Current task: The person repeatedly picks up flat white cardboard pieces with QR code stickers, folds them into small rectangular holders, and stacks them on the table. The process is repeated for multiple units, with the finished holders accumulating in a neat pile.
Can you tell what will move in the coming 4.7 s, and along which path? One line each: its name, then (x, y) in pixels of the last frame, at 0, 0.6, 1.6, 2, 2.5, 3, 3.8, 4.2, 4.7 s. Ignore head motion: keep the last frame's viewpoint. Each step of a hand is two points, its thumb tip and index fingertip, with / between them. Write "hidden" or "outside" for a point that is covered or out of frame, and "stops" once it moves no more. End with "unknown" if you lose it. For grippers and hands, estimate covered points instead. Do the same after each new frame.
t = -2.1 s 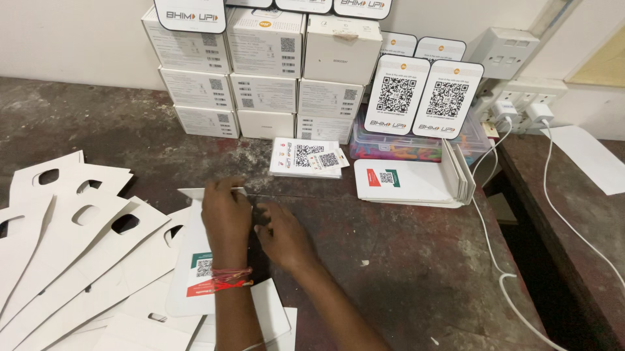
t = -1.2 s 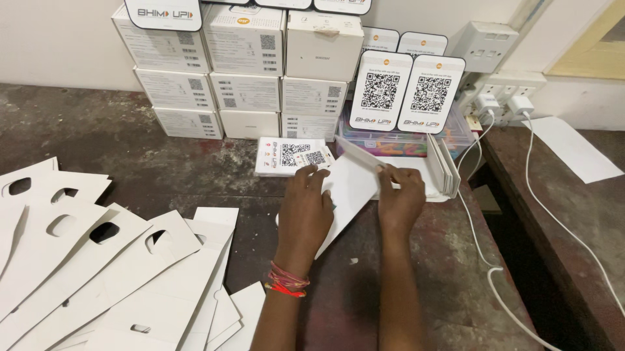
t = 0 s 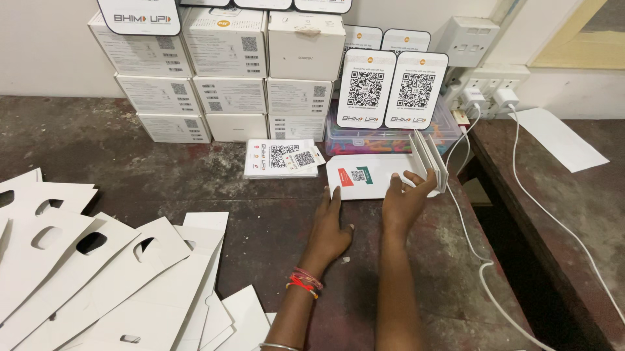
small QR sticker card: (305, 158) (305, 158) (305, 158) (305, 158) (305, 158) (301, 159) (301, 151) (300, 145) (297, 144)
left hand: (353, 227)/(335, 186) (341, 220)/(337, 197) (355, 227)/(348, 195) (354, 223)/(347, 194) (355, 223)/(348, 194) (325, 206)/(318, 185) (296, 201)/(288, 180) stops
right hand: (395, 176)/(431, 167) (374, 193)/(389, 186) (404, 180)/(443, 160) (426, 171)/(439, 165) (425, 172)/(451, 157) (319, 171)/(316, 160) (296, 180)/(290, 159) (294, 169)/(287, 152) (289, 165)/(282, 149)

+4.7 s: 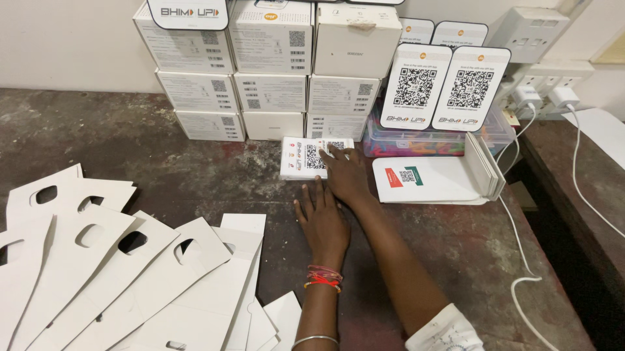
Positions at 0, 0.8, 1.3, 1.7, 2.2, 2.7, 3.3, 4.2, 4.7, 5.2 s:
white die-cut cardboard blank: (148, 280) (148, 280) (112, 312) (179, 267) (225, 232) (238, 237) (306, 243) (320, 218) (306, 217) (317, 210)
white die-cut cardboard blank: (197, 305) (197, 305) (206, 302) (249, 287) (281, 258) (292, 243) (306, 242) hidden hidden hidden
left hand: (336, 205)/(326, 185) (278, 196)/(271, 179) (215, 240)/(200, 236) (247, 225)/(244, 211) (284, 228)/(282, 197) (292, 220)/(286, 194) (352, 235)/(348, 208) (311, 196)/(308, 170) (289, 209)/(302, 190) (296, 209)/(312, 191)
right hand: (328, 168)/(321, 152) (288, 229)/(285, 218) (250, 260)/(250, 237) (283, 237)/(289, 210) (328, 213)/(330, 194) (344, 206)/(346, 190) (383, 191)/(362, 194) (386, 199)/(382, 182) (356, 220)/(358, 206) (365, 212)/(366, 201)

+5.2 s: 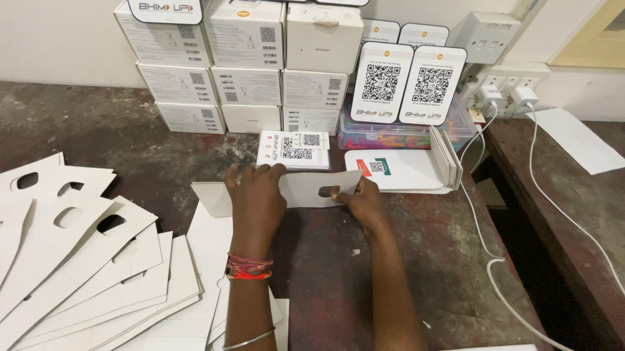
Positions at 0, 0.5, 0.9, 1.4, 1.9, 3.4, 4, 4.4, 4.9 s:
white die-cut cardboard blank: (285, 191) (294, 196) (301, 193) (388, 158) (393, 170) (385, 237) (393, 229) (394, 224) (393, 221)
left hand: (267, 191)/(282, 175) (284, 199)/(294, 182) (286, 198)/(296, 179) (360, 172)/(349, 152) (375, 192)/(366, 178) (374, 230)/(377, 201) (388, 274)/(389, 214) (370, 263)/(377, 216) (368, 253)/(374, 217)
right hand: (334, 197)/(336, 188) (342, 198)/(345, 184) (349, 194)/(355, 179) (428, 175)/(458, 141) (404, 204)/(406, 186) (434, 225)/(444, 205) (440, 225)/(467, 206) (439, 225)/(451, 217) (438, 224)/(449, 217)

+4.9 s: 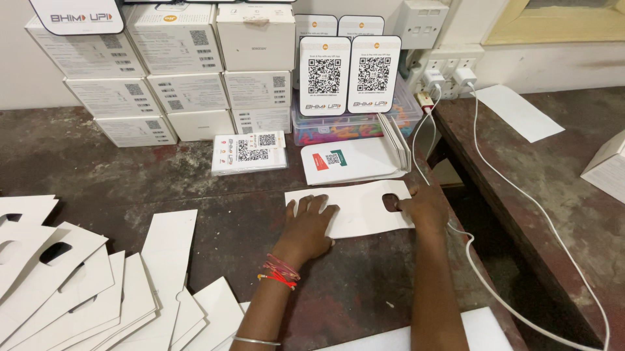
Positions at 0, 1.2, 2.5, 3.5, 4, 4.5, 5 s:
white die-cut cardboard blank: (352, 210) (350, 212) (323, 238) stops
white die-cut cardboard blank: (19, 250) (19, 250) outside (22, 305) (78, 309) (107, 319) (264, 240)
white die-cut cardboard blank: (32, 281) (32, 281) (32, 281) (39, 314) (67, 284) (105, 291) (105, 291)
left hand: (331, 244)/(334, 208) (329, 243)/(334, 210) (106, 257)/(73, 226) (109, 297)/(82, 264) (179, 325)/(173, 274) (169, 339)/(156, 279) (238, 281)/(245, 244)
right hand: (398, 206)/(408, 199) (396, 205)/(411, 200) (152, 330)/(148, 298) (132, 343)/(123, 311) (213, 267)/(185, 242) (241, 288)/(219, 261) (348, 236)/(329, 211)

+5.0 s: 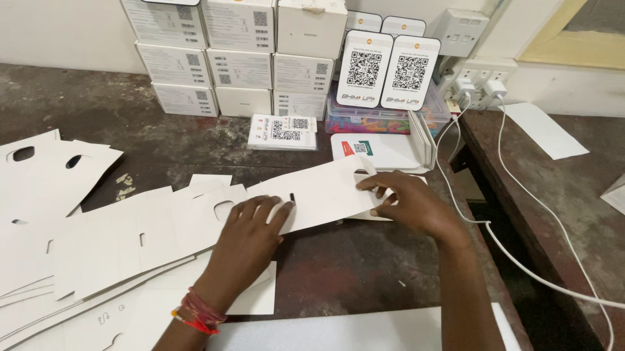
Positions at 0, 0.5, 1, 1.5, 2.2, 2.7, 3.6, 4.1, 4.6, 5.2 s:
white die-cut cardboard blank: (311, 197) (379, 188) (384, 187) (383, 186) (377, 187) (381, 189) stops
white die-cut cardboard blank: (161, 232) (161, 232) (161, 232) (161, 232) (161, 232) (148, 222) (226, 225) (244, 219) (303, 206) (366, 186)
left hand: (276, 236)/(287, 204) (334, 222)/(342, 207) (339, 224)/(345, 213) (339, 222)/(343, 213) (316, 224)/(323, 211) (238, 225)/(235, 198) (297, 245)/(297, 190) (308, 251)/(308, 192) (276, 232)/(291, 190) (317, 212)/(327, 183)
right hand: (378, 212)/(363, 187) (428, 218)/(416, 195) (425, 220)/(414, 198) (425, 219)/(412, 198) (404, 211)/(396, 191) (338, 234)/(320, 217) (304, 251)/(297, 221) (318, 256)/(308, 220) (376, 223)/(345, 196) (430, 212)/(413, 188)

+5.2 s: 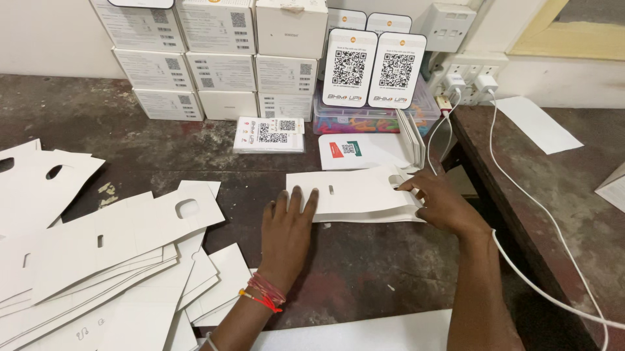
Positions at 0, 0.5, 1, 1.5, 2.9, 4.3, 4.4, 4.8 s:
white die-cut cardboard blank: (350, 192) (365, 194) (362, 196) (362, 196) (360, 201) stops
white die-cut cardboard blank: (127, 236) (127, 236) (127, 236) (127, 236) (130, 233) (121, 220) (122, 216) (146, 202)
left hand: (303, 219)/(313, 188) (330, 224)/(330, 194) (329, 224)/(327, 195) (328, 224)/(323, 199) (210, 237)/(189, 205) (54, 248)/outside (50, 243)/outside (70, 251)/(65, 234)
right hand: (420, 214)/(403, 190) (424, 219)/(410, 199) (414, 224)/(407, 199) (406, 226)/(404, 201) (246, 264)/(233, 235) (196, 237)/(184, 216) (198, 238)/(187, 216) (225, 215)/(231, 168)

